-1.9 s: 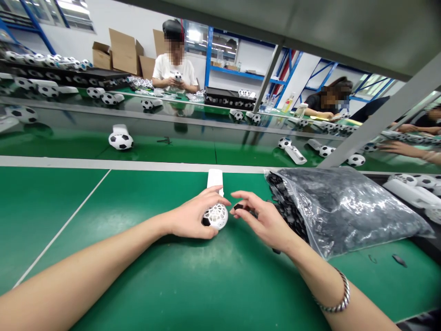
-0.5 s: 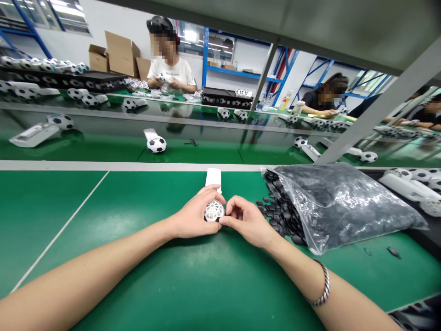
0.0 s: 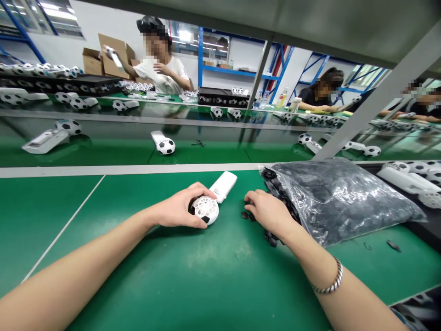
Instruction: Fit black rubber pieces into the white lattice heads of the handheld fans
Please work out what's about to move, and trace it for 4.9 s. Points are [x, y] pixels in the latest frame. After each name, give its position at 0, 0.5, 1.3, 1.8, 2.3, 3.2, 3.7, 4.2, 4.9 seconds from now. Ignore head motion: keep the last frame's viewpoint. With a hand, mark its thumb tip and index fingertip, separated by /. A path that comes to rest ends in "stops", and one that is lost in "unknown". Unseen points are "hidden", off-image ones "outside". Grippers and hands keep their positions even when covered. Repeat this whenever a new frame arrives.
white soccer-ball handheld fan: [215, 197] [221, 199] [220, 199] [223, 204] [224, 204] [226, 203] [224, 205] [225, 205] [217, 197]
black rubber pentagon piece: hidden hidden [216, 212] [214, 221] [213, 219] [215, 217] [214, 219] [213, 219] [202, 212]
left hand: [206, 226]/[217, 200] [213, 220]/[218, 200] [210, 218]/[217, 203] [213, 229]/[222, 207] [217, 225]/[221, 206] [217, 225]/[220, 206] [217, 228]/[221, 208] [216, 228]/[221, 204] [208, 199]/[211, 188]
right hand: [249, 206]/[248, 203] [252, 203]/[249, 203] [223, 215]/[216, 217] [219, 218]/[217, 216] [220, 217]/[219, 216] [220, 216]/[220, 217] [221, 220]/[218, 220] [220, 222]/[219, 221] [228, 208]/[227, 194]

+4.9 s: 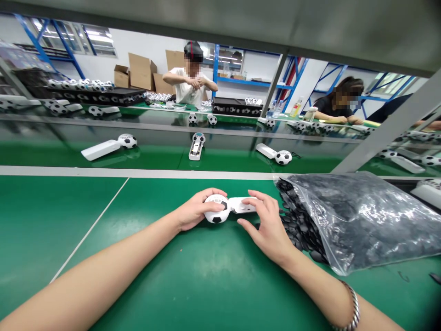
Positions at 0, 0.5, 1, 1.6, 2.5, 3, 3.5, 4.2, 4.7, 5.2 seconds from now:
left hand: [225, 207]/[226, 196] [203, 177]/[216, 185] [210, 188]/[213, 191] [239, 253]/[244, 222] [240, 244]/[242, 223] [241, 246]/[244, 224] [240, 251]/[245, 224] [240, 250]/[243, 227] [240, 245]/[243, 225] [233, 216]/[231, 198]
right hand: [243, 218]/[243, 203] [241, 219]/[242, 201] [241, 216]/[238, 208] [240, 215]/[233, 213] [239, 217]/[231, 212] [241, 221]/[235, 216] [240, 225]/[236, 218] [240, 225]/[235, 218] [240, 224]/[235, 218] [236, 218]/[232, 216]

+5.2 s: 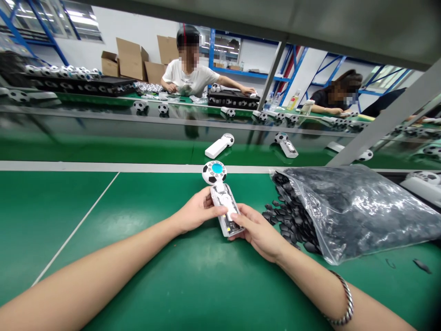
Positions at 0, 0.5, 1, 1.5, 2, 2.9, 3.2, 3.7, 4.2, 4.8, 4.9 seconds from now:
white soccer-ball handheld fan: [223, 199] [223, 196] [225, 198] [233, 206] [237, 207] [235, 207] [235, 207] [242, 206] [244, 203] [240, 212] [231, 232]
left hand: [228, 211]/[227, 192] [229, 215]/[220, 185] [224, 214]/[218, 188] [227, 220]/[228, 202] [231, 224]/[235, 207] [239, 250]/[241, 201] [235, 233]/[241, 202] [241, 257]/[244, 203] [236, 245]/[251, 228] [240, 256]/[243, 205] [233, 239]/[248, 210]
right hand: [231, 213]/[228, 211] [232, 216]/[227, 206] [227, 229]/[229, 210] [229, 227]/[227, 210] [227, 225]/[225, 213] [239, 209]/[224, 222] [239, 209]/[228, 225] [254, 200]/[236, 220] [252, 199]/[232, 209] [249, 209]/[235, 233] [246, 218]/[239, 261]

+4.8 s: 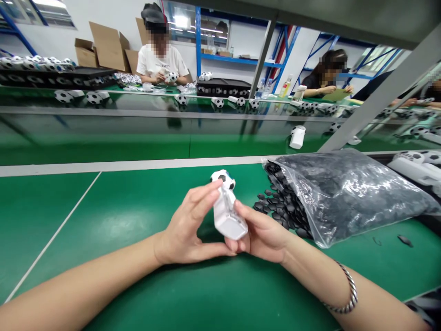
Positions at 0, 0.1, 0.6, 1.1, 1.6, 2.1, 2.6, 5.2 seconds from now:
white soccer-ball handheld fan: [227, 205] [219, 226] [219, 228] [222, 234] [226, 239] [206, 223] hidden [222, 216]
left hand: [230, 249]/[228, 197] [222, 233]/[235, 202] [221, 237]/[229, 208] [232, 252]/[233, 214] [229, 248]/[236, 217] [224, 232]/[228, 222] [216, 221]/[227, 218] [212, 237]/[224, 202]
right hand: [237, 201]/[224, 226] [233, 211]/[228, 255] [254, 257]/[266, 222] [251, 257]/[244, 250] [247, 262]/[238, 255] unknown

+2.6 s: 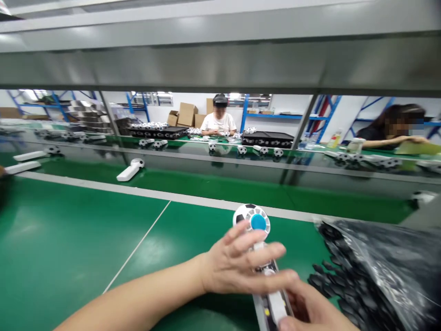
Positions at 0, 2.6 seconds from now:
left hand: [273, 278]/[286, 279] [273, 294]/[277, 259]

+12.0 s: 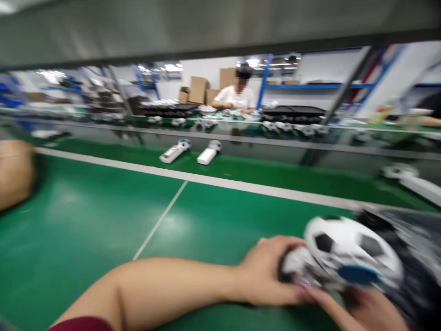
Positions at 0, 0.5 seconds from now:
white soccer-ball handheld fan: [334, 262] [316, 245]
left hand: [326, 308]/[313, 248] [320, 291]/[303, 235]
right hand: [300, 274]/[302, 261] [326, 278]/[323, 242]

